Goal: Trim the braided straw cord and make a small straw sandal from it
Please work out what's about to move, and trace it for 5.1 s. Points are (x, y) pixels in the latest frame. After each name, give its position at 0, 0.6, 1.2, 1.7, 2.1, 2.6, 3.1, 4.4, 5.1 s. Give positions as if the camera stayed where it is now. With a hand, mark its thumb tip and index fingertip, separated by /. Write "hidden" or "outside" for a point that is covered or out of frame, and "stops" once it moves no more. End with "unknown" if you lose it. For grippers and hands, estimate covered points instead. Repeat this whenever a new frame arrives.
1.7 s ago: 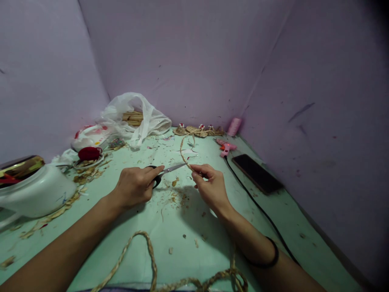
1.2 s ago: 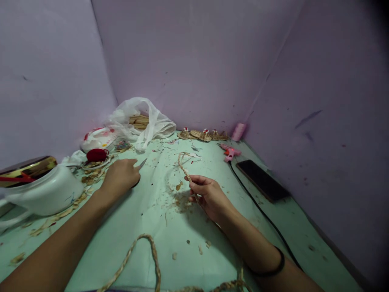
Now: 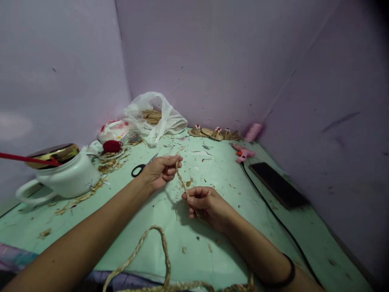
black-handled scissors: (143, 167) (143, 167) (143, 167) (143, 167) (146, 165) (149, 164) (172, 166) (180, 175) (144, 157)
left hand: (180, 160)/(182, 161) (179, 161)/(177, 164) (187, 163)/(184, 167) (175, 159)/(172, 161) (170, 159)/(167, 163) (143, 173)/(145, 170) (172, 171)/(174, 158) (171, 182)/(184, 173) (146, 162)/(146, 164)
right hand: (185, 200)/(185, 197) (183, 206)/(180, 203) (186, 195)/(181, 193) (184, 200)/(181, 203) (195, 179)/(190, 184) (200, 178)/(198, 175) (204, 175)/(203, 171) stops

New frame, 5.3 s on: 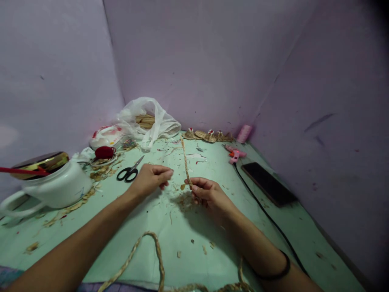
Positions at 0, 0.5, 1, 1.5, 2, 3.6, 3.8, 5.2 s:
braided straw cord: (154, 235) (152, 235) (156, 241) (155, 237) (155, 237) (179, 124) (170, 133) (157, 149)
left hand: (173, 172)/(173, 174) (183, 184)/(180, 190) (187, 204)/(185, 210) (189, 185)/(185, 190) (161, 162)/(159, 163) (133, 148)/(138, 144) (139, 144)/(141, 144) (171, 100)/(169, 95)
right hand: (189, 188)/(187, 182) (179, 203)/(179, 201) (187, 186)/(188, 183) (201, 170)/(195, 175) outside/(190, 259) (215, 114)/(208, 114) (202, 119)/(198, 122) (208, 191)/(205, 203)

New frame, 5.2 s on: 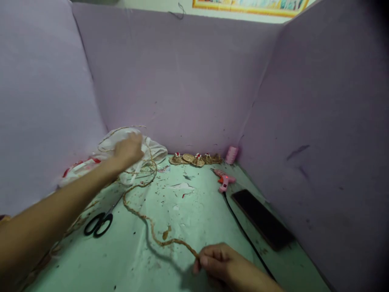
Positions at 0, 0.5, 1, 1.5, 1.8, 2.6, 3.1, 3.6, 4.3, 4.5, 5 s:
braided straw cord: (128, 204) (136, 187) (132, 189) (128, 198) (134, 199) (134, 203) (130, 202) (130, 204) (129, 203) (128, 205) (127, 206)
left hand: (149, 139)/(148, 132) (135, 188)/(134, 194) (162, 214)/(165, 210) (166, 228)/(165, 240) (172, 237)/(169, 250) (182, 251)/(184, 249) (188, 249)/(183, 260) (189, 249)/(186, 262) (189, 249)/(180, 268) (182, 247)/(178, 264) (175, 245)/(182, 243)
right hand: (191, 256)/(189, 272) (188, 215)/(184, 223) (186, 228)/(183, 229) (199, 220)/(197, 218) (205, 217)/(203, 216) (199, 226)/(197, 222) (195, 229)/(196, 223) (192, 228)/(189, 232) (199, 220)/(200, 226) (201, 222)/(200, 224) (192, 234)/(190, 229)

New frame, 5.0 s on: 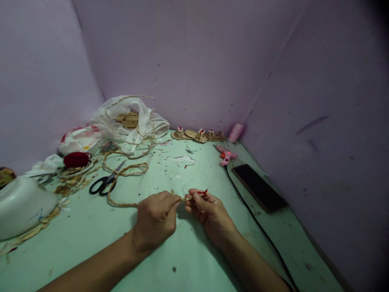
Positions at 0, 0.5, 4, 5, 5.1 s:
braided straw cord: (129, 167) (132, 168) (144, 157) (131, 166) (132, 166)
left hand: (177, 202)/(183, 202) (171, 194)/(173, 197) unknown
right hand: (194, 193)/(191, 191) (212, 181)/(211, 183) (197, 191)/(194, 202) (194, 197)/(196, 195) (196, 196)/(198, 194)

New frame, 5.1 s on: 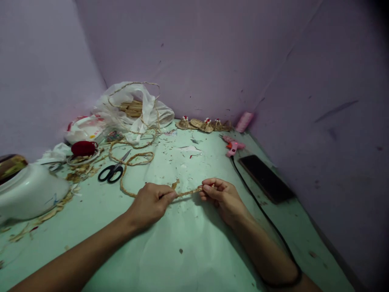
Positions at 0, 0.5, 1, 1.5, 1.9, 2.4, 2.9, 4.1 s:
pink hot glue gun: (233, 146) (233, 146) (233, 146) (233, 146) (233, 146) (233, 146) (233, 146) (225, 143)
left hand: (175, 195)/(168, 207) (175, 187)/(170, 199) (168, 186)/(158, 197) (171, 186)/(167, 198) (180, 191)/(174, 205) (185, 198)/(178, 207) (179, 201)/(173, 209) (175, 195)/(173, 204)
right hand: (202, 186)/(205, 184) (204, 180)/(202, 172) (207, 173)/(207, 176) (203, 175)/(201, 173) (196, 181)/(195, 183) (195, 182)/(196, 184) (226, 170)/(232, 165) (226, 138)/(226, 140)

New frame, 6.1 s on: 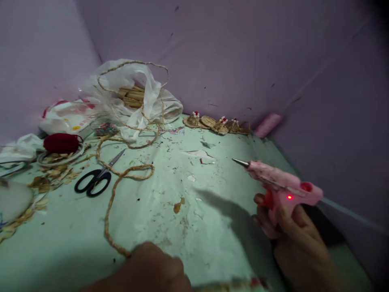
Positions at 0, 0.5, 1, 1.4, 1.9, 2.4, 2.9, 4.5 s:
black-handled scissors: (100, 174) (100, 174) (100, 174) (100, 174) (100, 174) (100, 174) (100, 174) (108, 168)
pink hot glue gun: (283, 187) (270, 195) (258, 202) (265, 220) (288, 221) (285, 221) (282, 221) (227, 163)

